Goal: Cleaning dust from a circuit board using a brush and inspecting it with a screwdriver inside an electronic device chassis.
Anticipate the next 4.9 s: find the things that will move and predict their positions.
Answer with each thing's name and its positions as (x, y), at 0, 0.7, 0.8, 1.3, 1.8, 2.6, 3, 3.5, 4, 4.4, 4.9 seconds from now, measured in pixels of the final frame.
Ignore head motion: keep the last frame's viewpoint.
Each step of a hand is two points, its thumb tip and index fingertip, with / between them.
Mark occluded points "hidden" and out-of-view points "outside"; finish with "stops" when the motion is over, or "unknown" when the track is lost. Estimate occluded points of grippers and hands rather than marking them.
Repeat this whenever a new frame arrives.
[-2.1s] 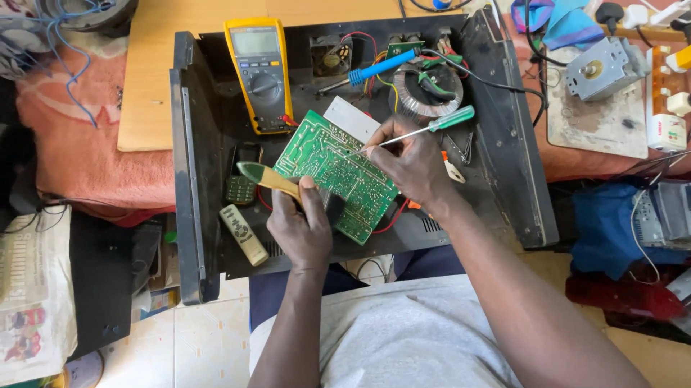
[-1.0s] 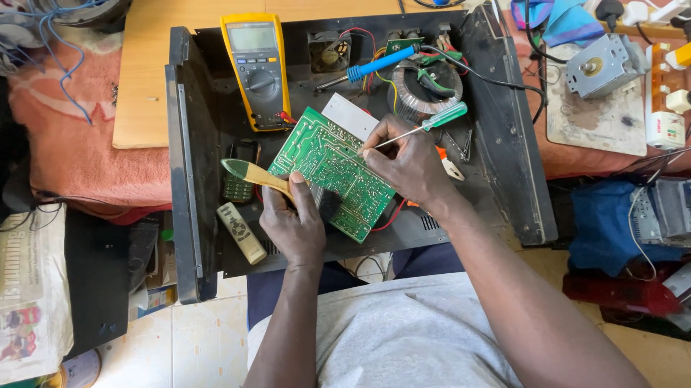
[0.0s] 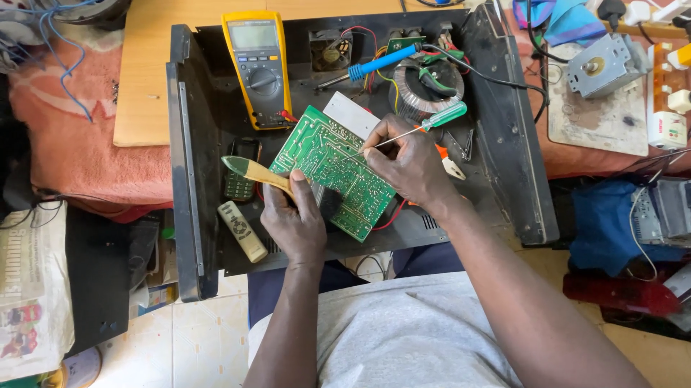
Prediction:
green circuit board with heatsink: (337, 168) (342, 169) (341, 163) (342, 169) (345, 169) (344, 169) (344, 167) (347, 169) (358, 145) (362, 135) (367, 132)
wooden paintbrush with green tip: (281, 183) (320, 183) (318, 176) (285, 184) (276, 198) (311, 191) (342, 184) (236, 197) (258, 188) (302, 189) (317, 198)
green-handled screwdriver: (416, 129) (421, 123) (422, 123) (464, 79) (425, 134) (410, 128) stops
left hand: (289, 178)/(294, 182) (339, 174)/(326, 162) (342, 176)/(329, 188) (294, 184)/(299, 202) (284, 190)/(274, 182) (325, 192)/(307, 183) (350, 191)/(330, 167) (248, 193)/(209, 186) (273, 184)/(237, 167) (314, 184)/(298, 179) (289, 162)/(282, 147)
right hand: (369, 154)/(367, 149) (376, 140)/(378, 135) (376, 140)/(379, 135) (416, 107)/(412, 107) (438, 153)/(436, 148) (410, 164)/(417, 138) (397, 166)/(412, 135) (410, 156)/(415, 130) (435, 118)/(423, 124) (435, 116)/(426, 125) (430, 116)/(420, 124)

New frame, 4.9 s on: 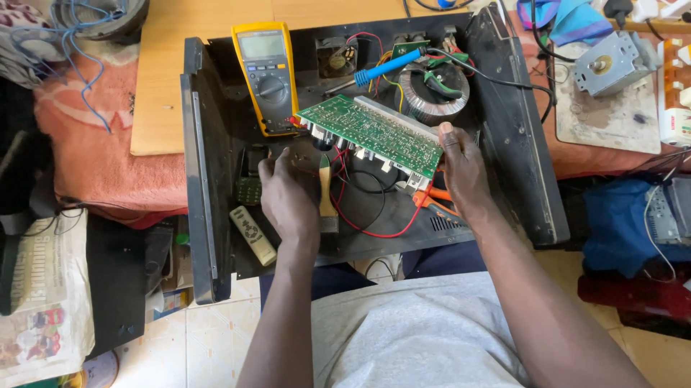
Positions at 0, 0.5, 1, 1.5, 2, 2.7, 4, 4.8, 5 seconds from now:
green circuit board with heatsink: (371, 136) (369, 141) (368, 142) (360, 169) (357, 177) stops
tiny electronic component: hidden hidden hidden hidden (351, 130) (376, 150) (364, 167) stops
left hand: (296, 167)/(288, 153) (297, 166)/(293, 161) (296, 159)/(293, 158) (265, 101)/(258, 102) (351, 134)/(345, 126) (369, 152)/(364, 148) (356, 171)/(355, 163) (353, 177)/(346, 157) (353, 178)/(350, 163)
right hand: (433, 119)/(423, 127) (430, 125)/(422, 131) (431, 127)/(424, 128) (423, 144)/(419, 131) (412, 152)/(415, 131) (387, 144)/(384, 130) (377, 158)/(371, 160) (371, 170)/(370, 164) (371, 170)/(371, 165)

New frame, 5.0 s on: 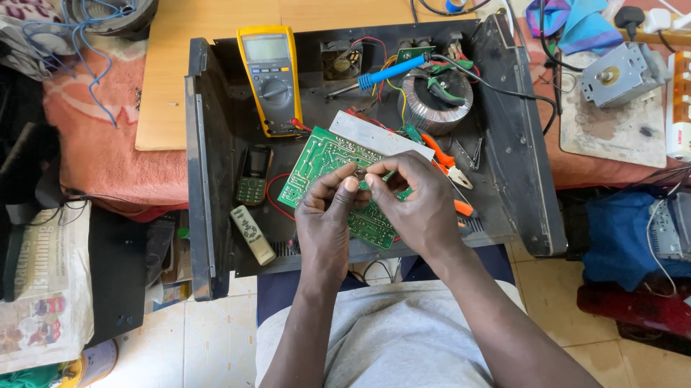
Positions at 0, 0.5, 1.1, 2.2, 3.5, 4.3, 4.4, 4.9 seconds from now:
left hand: (354, 181)/(351, 166) (357, 181)/(346, 157) (356, 180)/(341, 155) (323, 192)/(321, 184) (320, 193)/(321, 185) (318, 192)/(320, 183) (316, 192)/(318, 183) (300, 184)/(288, 176)
right hand: (371, 174)/(371, 169) (375, 170)/(376, 166) (375, 171)/(375, 168) (431, 107)/(431, 103) (424, 114)/(419, 112) (407, 153)/(415, 133) (408, 161)/(416, 138) (415, 171)/(421, 144)

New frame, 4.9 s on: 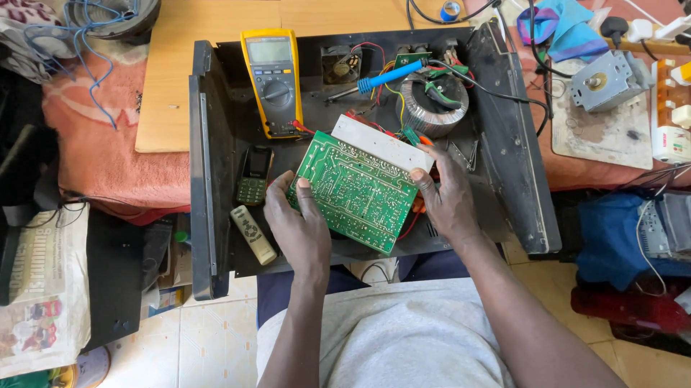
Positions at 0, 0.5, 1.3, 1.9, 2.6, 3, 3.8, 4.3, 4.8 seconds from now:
green circuit board with heatsink: (360, 182) (360, 164) (367, 125) (365, 122) (365, 121) (364, 121) (365, 121) (364, 122) (363, 134)
left hand: (302, 183)/(290, 176) (272, 158)/(275, 153) (341, 174)/(340, 168) (366, 174)/(344, 152) (348, 169)/(307, 141) (349, 171)/(307, 141) (358, 176)/(340, 155) (359, 178)/(350, 163) (321, 160)/(331, 151)
right hand: (413, 171)/(419, 145) (424, 137)/(415, 128) (426, 124)/(413, 133) (428, 122)/(415, 130) (426, 124)/(417, 134) (425, 120)/(415, 136) (426, 125)/(416, 137) (424, 121)/(414, 138) (429, 131)/(417, 137)

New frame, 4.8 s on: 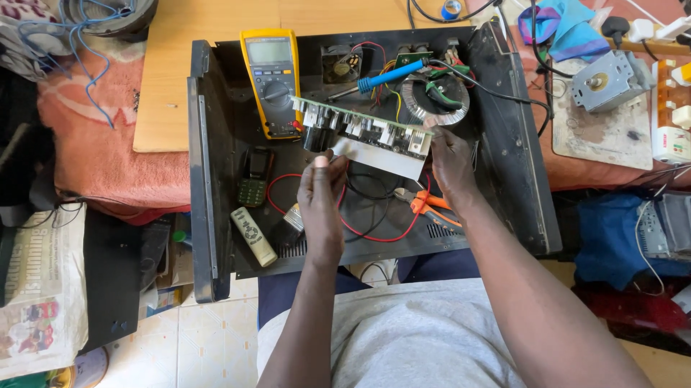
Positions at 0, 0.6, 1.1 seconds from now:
green circuit board with heatsink: (364, 135) (357, 160) (354, 173)
left hand: (322, 161)/(332, 152) (276, 168)/(324, 157) (275, 173)/(316, 168)
right hand: (430, 132)/(418, 137) (419, 133)/(412, 135) (415, 143)/(411, 143)

